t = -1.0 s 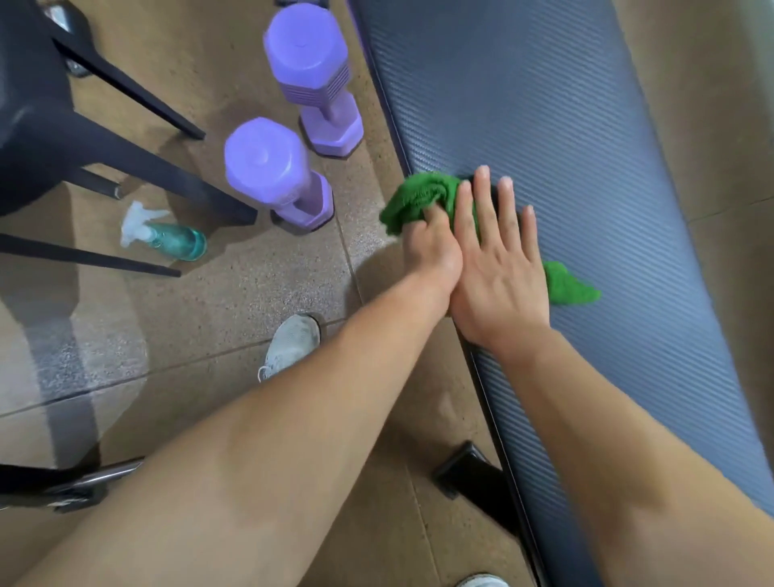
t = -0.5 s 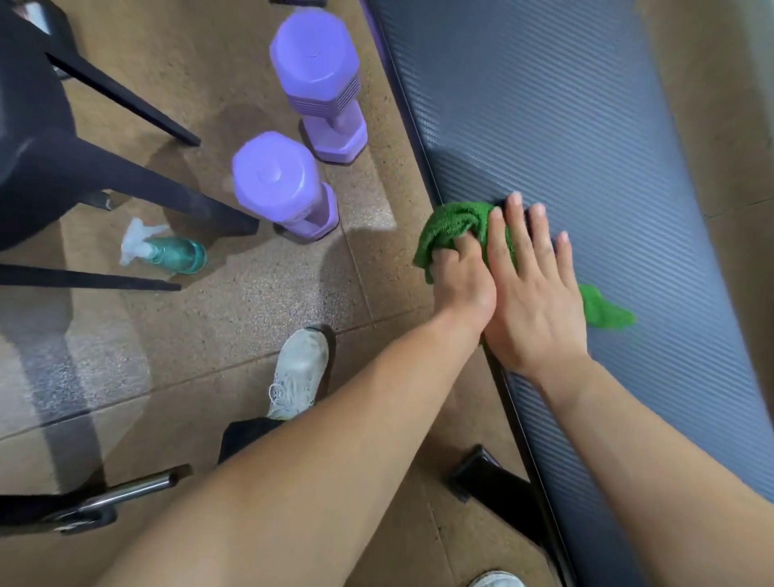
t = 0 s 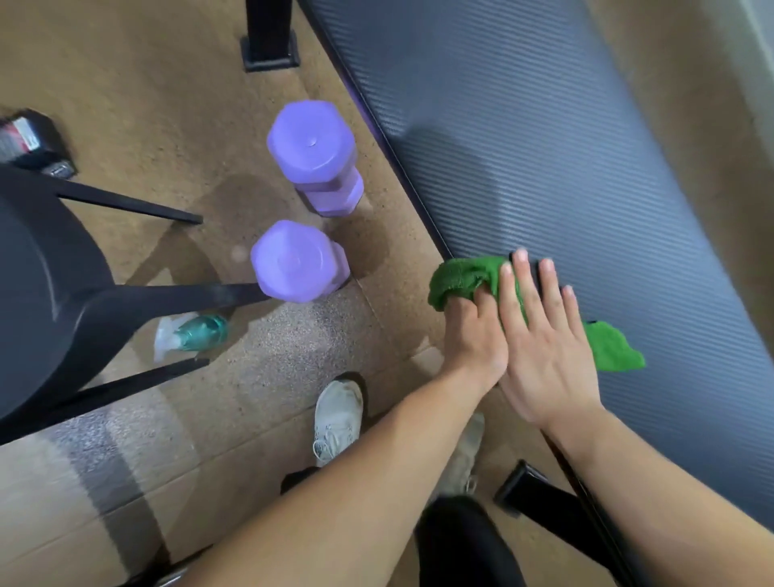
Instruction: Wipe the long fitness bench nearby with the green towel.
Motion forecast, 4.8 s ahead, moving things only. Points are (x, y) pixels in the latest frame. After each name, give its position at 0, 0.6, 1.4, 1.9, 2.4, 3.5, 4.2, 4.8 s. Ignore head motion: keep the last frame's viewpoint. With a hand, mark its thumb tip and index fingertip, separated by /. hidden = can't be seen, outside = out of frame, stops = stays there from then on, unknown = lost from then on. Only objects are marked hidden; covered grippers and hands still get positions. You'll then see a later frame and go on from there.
green towel: (514, 303) (505, 269) (427, 132) (411, 110) (383, 48) outside outside outside
left hand: (478, 291)/(484, 296) (462, 255)/(466, 260) (380, 108)/(385, 127) (367, 77)/(374, 115) (339, 43)/(355, 66) outside outside outside
right hand: (501, 334)/(512, 270) (499, 303)/(496, 239) (420, 156)/(412, 87) (407, 127)/(395, 53) (376, 75)/(363, 8) outside outside outside

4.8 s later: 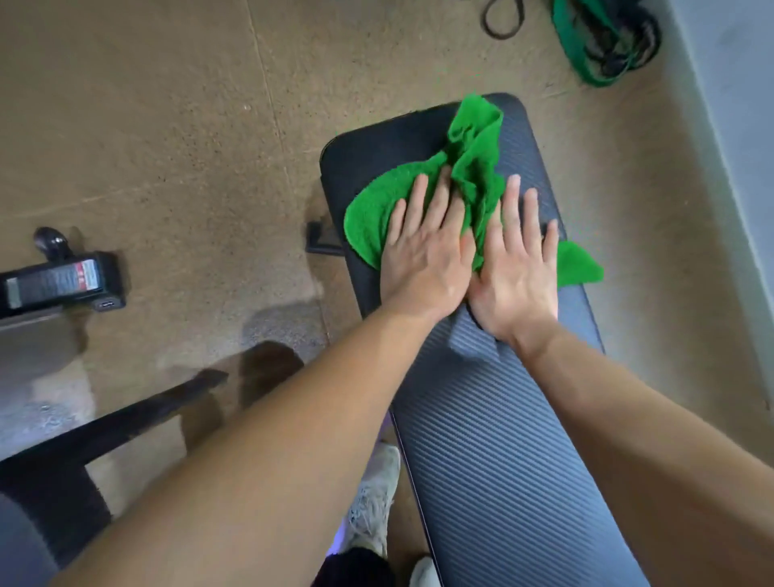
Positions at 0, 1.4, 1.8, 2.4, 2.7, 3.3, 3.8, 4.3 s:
green towel: (466, 200) outside hidden outside hidden (535, 538) (515, 475) (553, 514)
left hand: (463, 233)/(454, 194) outside/(572, 586) unknown
right hand: (473, 252)/(497, 200) (585, 525)/outside unknown

